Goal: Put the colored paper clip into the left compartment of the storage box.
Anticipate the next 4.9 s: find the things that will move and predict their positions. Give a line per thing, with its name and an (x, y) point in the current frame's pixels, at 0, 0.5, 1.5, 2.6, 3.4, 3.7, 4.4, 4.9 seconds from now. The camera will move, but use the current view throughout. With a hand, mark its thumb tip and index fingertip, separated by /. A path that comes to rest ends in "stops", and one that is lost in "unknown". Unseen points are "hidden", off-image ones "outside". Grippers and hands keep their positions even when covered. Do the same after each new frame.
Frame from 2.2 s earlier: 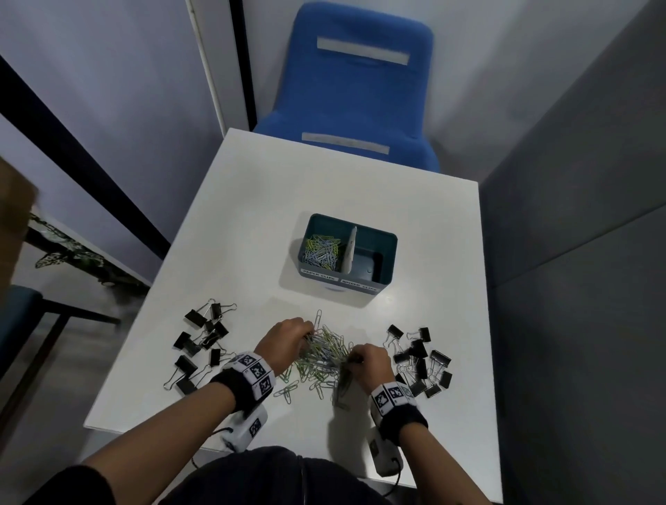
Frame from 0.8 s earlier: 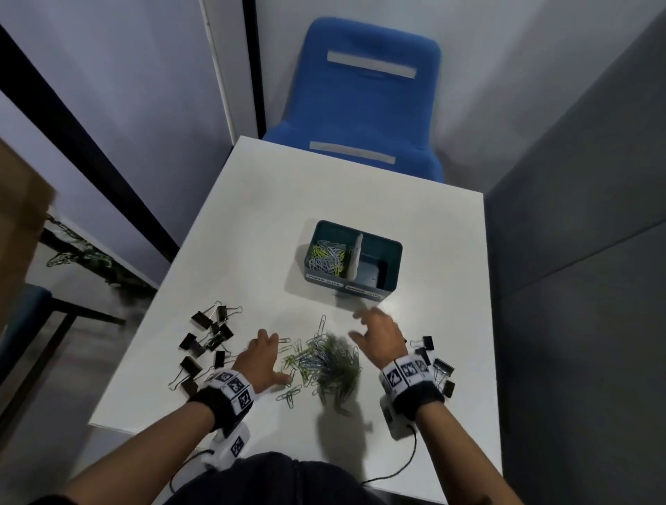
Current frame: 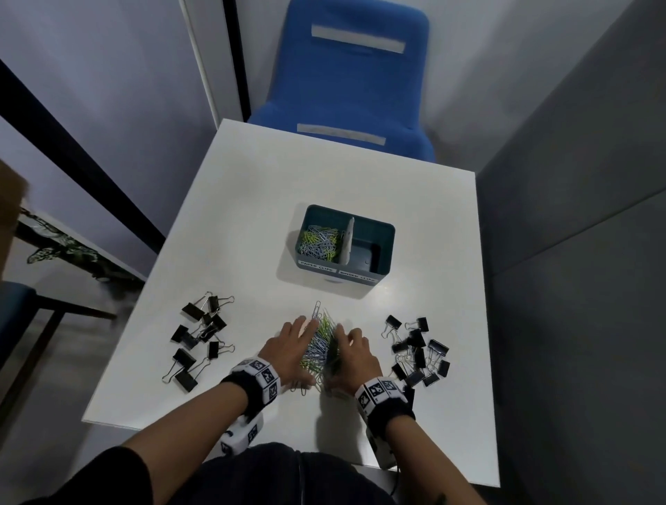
bunch of colored paper clips: (319, 349) (323, 347) (318, 356) (333, 360) (319, 357) (325, 352) (322, 360) (322, 360)
left hand: (313, 381)/(315, 319) (300, 347)/(306, 344) (306, 255)/(309, 248) (320, 378)/(330, 341) (311, 373)/(315, 337) (306, 355)/(308, 344) (327, 254)/(330, 256) (287, 310)/(292, 298)
right hand: (327, 377)/(338, 329) (339, 357)/(338, 348) (358, 296)/(355, 295) (347, 385)/(356, 350) (329, 367)/(327, 345) (338, 358)/(338, 351) (352, 349)/(348, 343) (334, 239)/(338, 222)

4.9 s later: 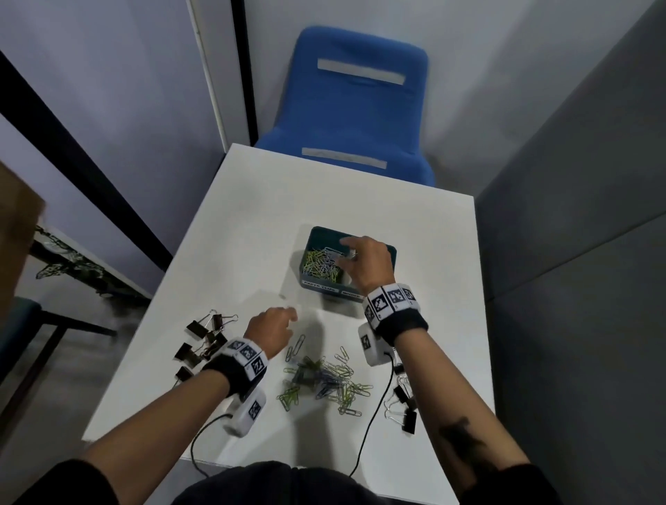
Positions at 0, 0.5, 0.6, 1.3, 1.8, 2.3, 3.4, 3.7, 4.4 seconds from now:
left hand: (290, 329)/(295, 318) (306, 388)/(305, 348) (305, 393)/(308, 356) (292, 416)/(290, 348) (308, 385)/(310, 369) (314, 345)/(311, 345) (286, 369)/(278, 335) (309, 383)/(303, 340) (289, 408)/(290, 375)
right hand: (337, 260)/(341, 244) (363, 398)/(363, 380) (370, 406)/(367, 389) (345, 423)/(360, 362) (331, 383)/(331, 374) (338, 382)/(346, 376) (340, 319)/(343, 307) (327, 391)/(337, 350) (352, 401)/(349, 386)

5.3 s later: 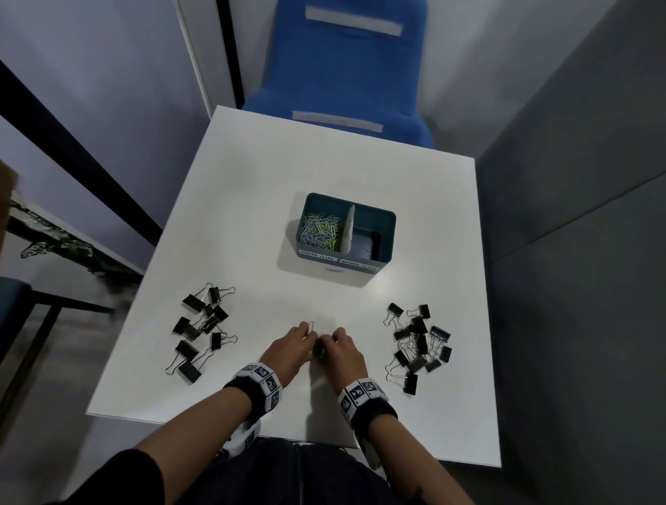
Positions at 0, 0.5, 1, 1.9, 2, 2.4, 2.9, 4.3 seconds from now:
left hand: (306, 355)/(313, 341) (302, 347)/(304, 341) (335, 248)/(335, 248) (317, 339)/(309, 300) (325, 348)/(318, 307) (306, 381)/(318, 342) (296, 362)/(300, 342) (315, 322)/(316, 322)
right hand: (324, 356)/(323, 345) (337, 346)/(339, 344) (355, 348)/(352, 344) (340, 312)/(339, 291) (345, 344)/(346, 312) (333, 375)/(331, 338) (336, 363)/(331, 356) (340, 349)/(341, 350)

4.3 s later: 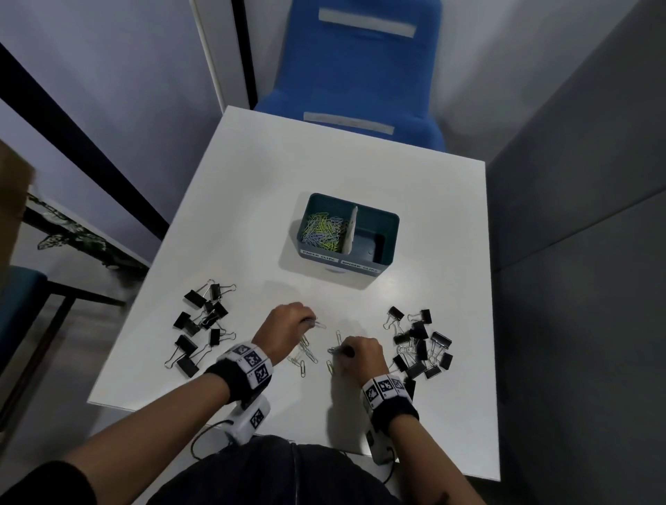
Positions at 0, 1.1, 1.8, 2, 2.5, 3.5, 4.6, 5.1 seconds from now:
bunch of colored paper clips: (310, 348) (317, 353) (314, 355) (314, 354) (316, 356) (312, 356) (313, 363) (313, 363)
left hand: (312, 322)/(313, 323) (283, 357)/(281, 322) (301, 361)/(305, 338) (302, 371)/(299, 334) (304, 390)/(308, 347) (297, 371)/(304, 360) (325, 236)/(324, 232) (288, 328)/(289, 315)
right hand: (338, 351)/(338, 352) (329, 277)/(331, 274) (326, 359)/(330, 341) (331, 365)/(347, 331) (340, 366)/(354, 344) (320, 379)/(318, 371) (353, 324)/(349, 321) (344, 244)/(340, 237)

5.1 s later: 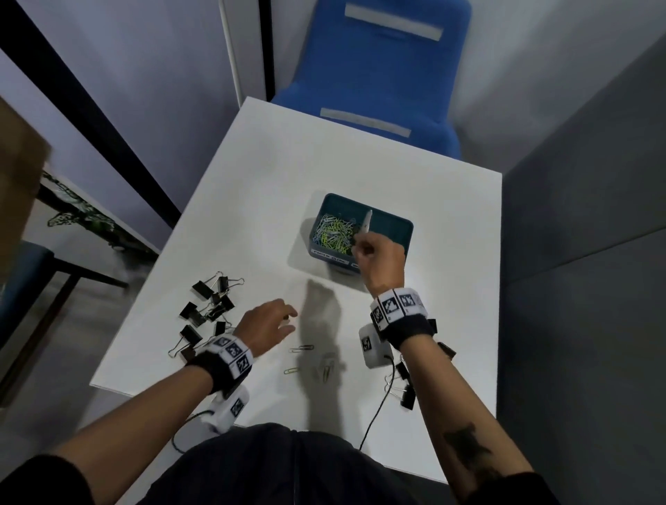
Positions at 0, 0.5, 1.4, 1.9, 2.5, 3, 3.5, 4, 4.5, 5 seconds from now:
left hand: (293, 327)/(295, 314) (289, 377)/(301, 358) (291, 384)/(309, 366) (309, 342)/(315, 342) (322, 258)/(328, 259) (298, 381)/(290, 364) (294, 376)/(289, 374) (291, 375)/(291, 368) (272, 378)/(287, 365) (261, 382)/(289, 363)
right hand: (358, 248)/(353, 240) (338, 381)/(334, 376) (323, 379)/(322, 371) (339, 361)/(337, 361) (356, 270)/(354, 265) (358, 333)/(352, 327) (335, 376)/(334, 369) (330, 380)/(327, 376) (332, 371)/(330, 370) (346, 281)/(345, 279)

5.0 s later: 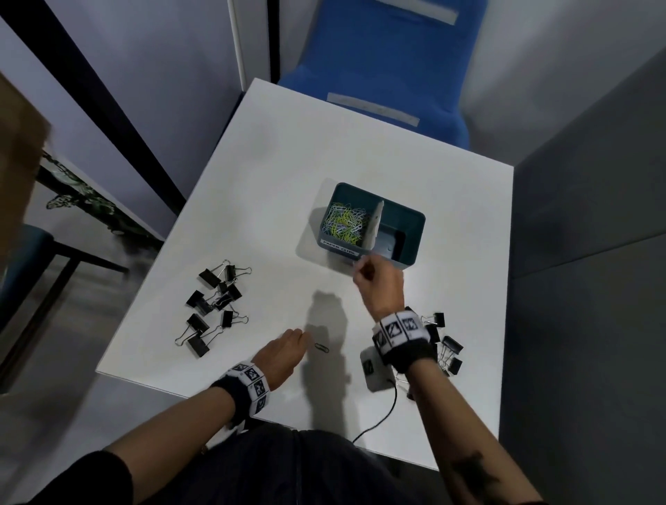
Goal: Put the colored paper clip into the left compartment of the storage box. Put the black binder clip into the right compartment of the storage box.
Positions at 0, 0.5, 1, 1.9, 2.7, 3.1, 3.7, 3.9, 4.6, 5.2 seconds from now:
bunch of black binder clips: (216, 294) (216, 294) (216, 294) (257, 303) (298, 312) (306, 316) (298, 324) (298, 324) (320, 318) (318, 315)
bunch of black binder clips: (442, 347) (442, 347) (442, 347) (442, 347) (425, 351) (402, 318) (352, 327) (352, 327) (358, 322) (361, 327)
black binder clip: (199, 345) (199, 345) (199, 345) (199, 345) (199, 345) (199, 345) (207, 346) (218, 340) (308, 338) hidden
small cluster of black binder clips: hidden hidden hidden hidden hidden hidden (412, 377) (411, 375) (344, 351) (357, 367)
left hand: (269, 372)/(297, 354) (334, 232)/(340, 235) (276, 277)/(281, 270) (237, 317)/(195, 284) (305, 336)/(298, 293) (328, 315)/(324, 279) (233, 361)/(202, 304) (230, 382)/(224, 314) (300, 349)/(309, 313) (299, 371)/(298, 359)
right hand: (358, 273)/(357, 271) (348, 283)/(347, 281) (325, 378)/(316, 358) (335, 332)/(328, 329) (439, 325)/(462, 319) (379, 323)/(399, 303) (409, 385)/(452, 343) (388, 407)/(425, 350) (344, 361)/(356, 331) (348, 386)/(365, 365)

